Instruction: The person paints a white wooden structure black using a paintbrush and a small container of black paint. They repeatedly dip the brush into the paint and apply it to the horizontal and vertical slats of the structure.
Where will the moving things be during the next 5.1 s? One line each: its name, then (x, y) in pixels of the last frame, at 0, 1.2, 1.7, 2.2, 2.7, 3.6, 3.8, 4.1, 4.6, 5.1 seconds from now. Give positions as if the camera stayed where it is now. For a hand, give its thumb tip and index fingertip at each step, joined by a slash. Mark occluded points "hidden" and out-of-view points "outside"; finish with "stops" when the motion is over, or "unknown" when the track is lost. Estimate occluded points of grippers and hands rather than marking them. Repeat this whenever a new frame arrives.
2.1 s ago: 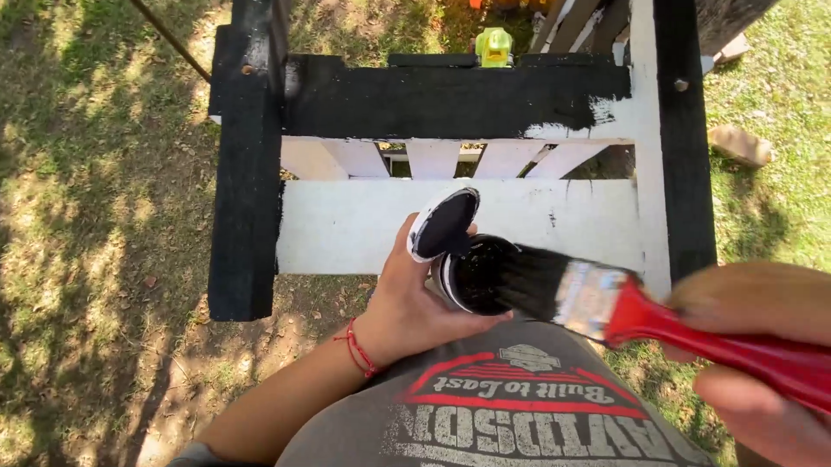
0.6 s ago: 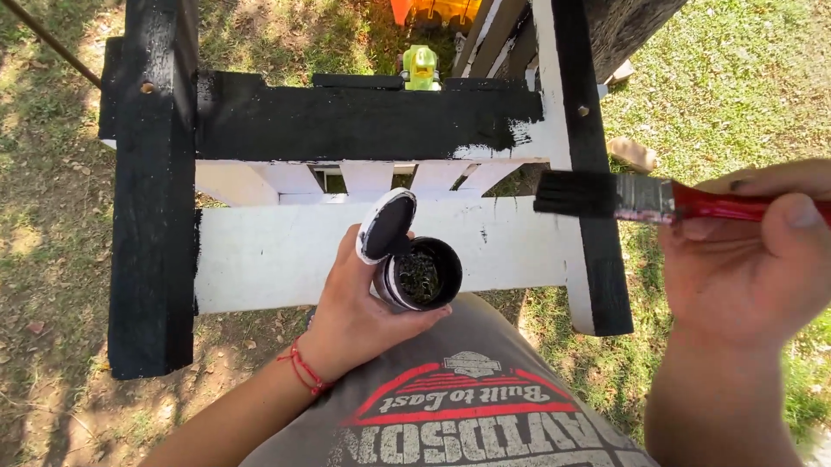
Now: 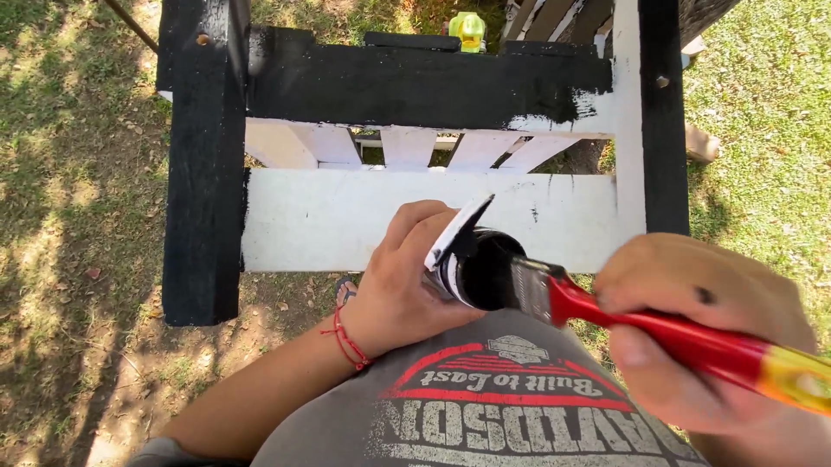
red-handled paintbrush: (574, 301) (698, 70) (653, 48) (639, 43) (611, 69) (643, 46) (613, 60) (615, 17) (625, 88) (618, 110)
small flip-lid paint container: (480, 269) (453, 242) (447, 241) (447, 240) (444, 239) (442, 241) stops
left hand: (490, 301)/(462, 214) (473, 279)/(444, 206) (468, 278)/(436, 204) (466, 277)/(437, 203) (465, 277)/(437, 204) (463, 277)/(433, 203) (463, 278)/(434, 205) (459, 278)/(431, 204) stops
right hand: (613, 327)/(610, 310) (717, 62)/(708, 61) (662, 36)/(653, 46) (656, 28)/(647, 34) (599, 70)/(602, 76) (657, 17)/(678, 33) (617, 27)/(633, 26) outside/(633, 20) (614, 83)/(615, 112) (611, 107)/(607, 123)

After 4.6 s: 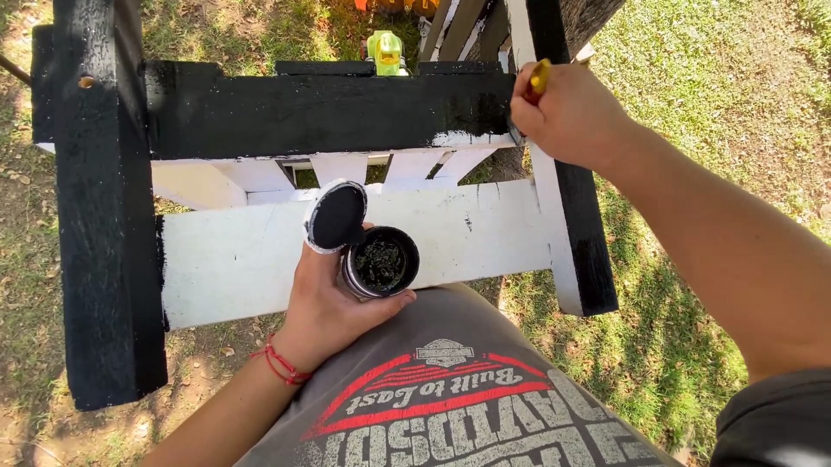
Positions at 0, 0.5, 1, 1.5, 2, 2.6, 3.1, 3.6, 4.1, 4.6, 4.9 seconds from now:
red-handled paintbrush: (531, 99) (529, 118) (528, 113) (529, 90) (531, 107) (506, 120) (485, 116) (538, 149) (554, 111) (548, 76) (480, 99)
right hand: (521, 94)/(527, 120) (522, 117)/(521, 130) (530, 99)/(527, 113) (528, 88)/(527, 100) (522, 113)/(522, 121) (492, 121)/(496, 132) (483, 85)/(486, 129) (540, 140)/(540, 144) (560, 108)/(557, 116) (548, 69)/(553, 82) (472, 90)/(476, 106)

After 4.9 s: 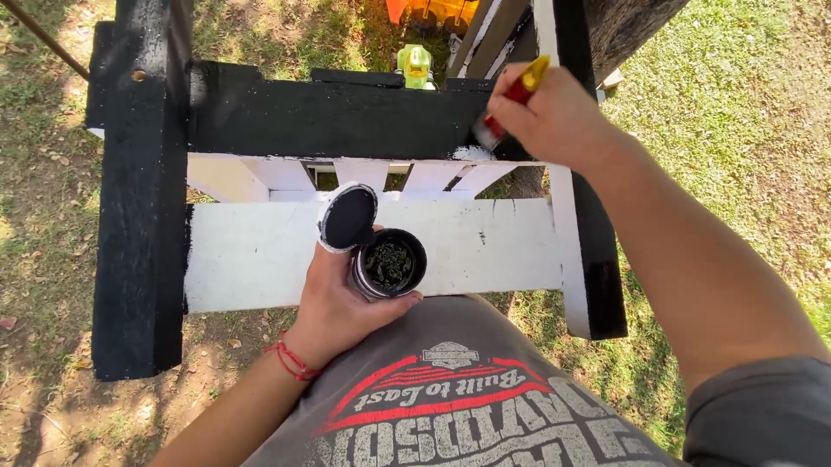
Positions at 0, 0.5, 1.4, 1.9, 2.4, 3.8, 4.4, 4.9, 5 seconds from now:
red-handled paintbrush: (503, 114) (517, 154) (535, 133) (517, 185) (533, 174) (506, 206) (468, 189) (492, 185) (510, 170)
small flip-lid paint container: (388, 263) (387, 259) (386, 260) (387, 262) (387, 263) (382, 268) (381, 280) stops
left hand: (414, 295)/(378, 229) (413, 294)/(379, 225) (411, 295)/(374, 226) (409, 297)/(375, 227) (410, 297)/(377, 226) (407, 304)/(387, 236) (397, 322)/(387, 244) stops
right hand: (495, 105)/(498, 121) (522, 165)/(531, 178) (524, 166)/(517, 148) (507, 209)/(507, 200) (519, 198)/(510, 183) (505, 215)/(506, 200) (475, 189)/(466, 182) (496, 183)/(488, 177) (502, 177)/(494, 167)

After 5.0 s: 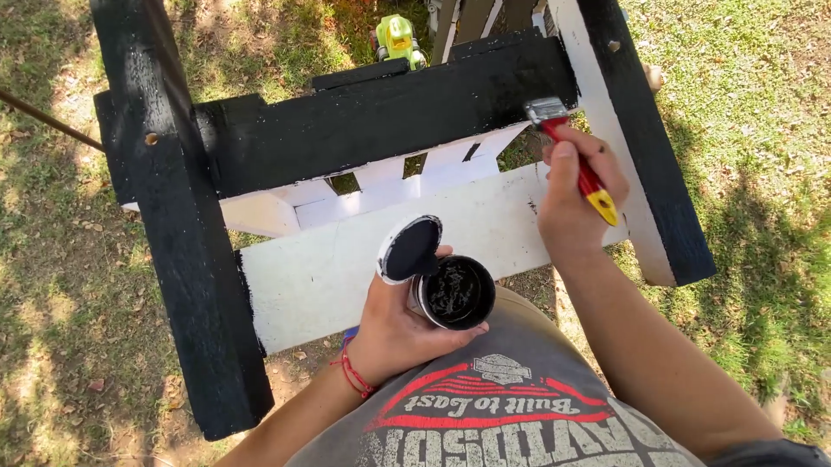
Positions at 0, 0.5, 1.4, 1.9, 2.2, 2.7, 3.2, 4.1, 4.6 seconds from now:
red-handled paintbrush: (561, 137) (521, 163) (534, 110) (518, 97) (537, 54) (527, 12) (529, 20) (567, 27) (583, 100)
right hand: (553, 148)/(542, 139) (530, 166)/(516, 164) (533, 108)/(518, 109) (527, 83)/(510, 91) (536, 45)/(526, 51) (515, 15)/(505, 38) (537, 5)/(523, 14) (557, 16)/(558, 31) (580, 76)/(587, 105)

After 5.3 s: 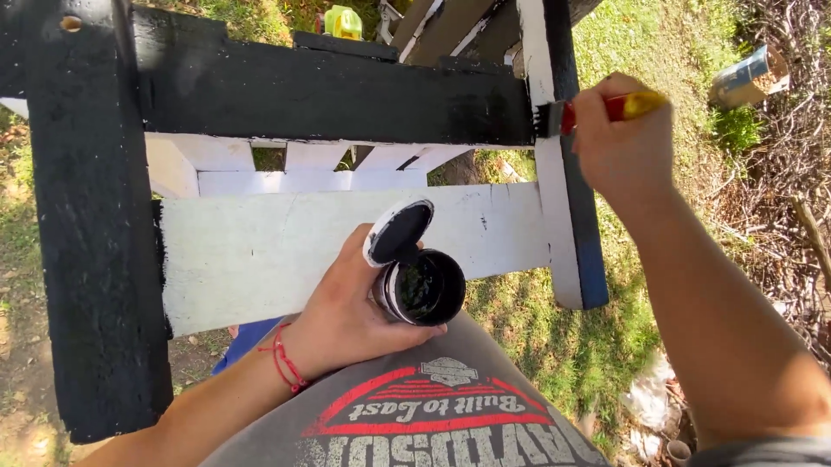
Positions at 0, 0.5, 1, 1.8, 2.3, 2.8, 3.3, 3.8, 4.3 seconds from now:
red-handled paintbrush: (576, 115) (567, 107) (568, 113) (572, 99) (557, 103) (572, 130) (574, 121) (580, 61) (552, 64)
left hand: (439, 329)/(420, 241) (437, 327)/(419, 242) (437, 328)/(419, 241) (440, 326)/(419, 237) (440, 322)/(415, 230) (444, 318)/(413, 229) (443, 315)/(408, 233) (448, 315)/(416, 239) (450, 312)/(416, 239)
right hand: (576, 100)/(572, 123) (568, 87)/(560, 109) (569, 88)/(569, 100) (575, 81)/(567, 106) (555, 94)/(552, 119) (571, 132)/(557, 137) (585, 127)/(559, 125) (599, 68)/(569, 52) (571, 69)/(557, 65)

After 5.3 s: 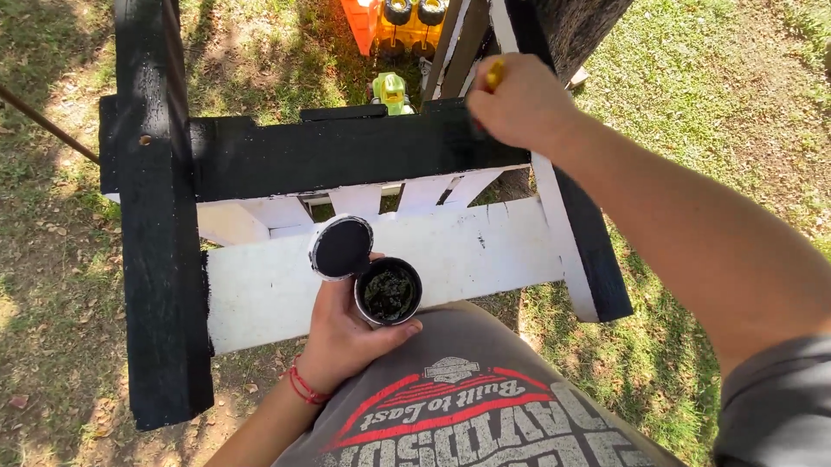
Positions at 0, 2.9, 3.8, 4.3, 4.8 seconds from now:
red-handled paintbrush: (488, 93) (638, 243) (550, 252) (475, 302) (460, 288)
small flip-lid paint container: (387, 291) (430, 262) (426, 265) (423, 267) (415, 268)
left hand: (415, 326)/(383, 264) (452, 291)/(420, 228) (451, 294)/(417, 231) (443, 297)/(410, 233) (441, 297)/(398, 229)
right hand: (478, 94)/(477, 110) (704, 230)/(665, 263) (605, 271)/(603, 246) (540, 445)/(495, 327) (511, 336)/(470, 310)

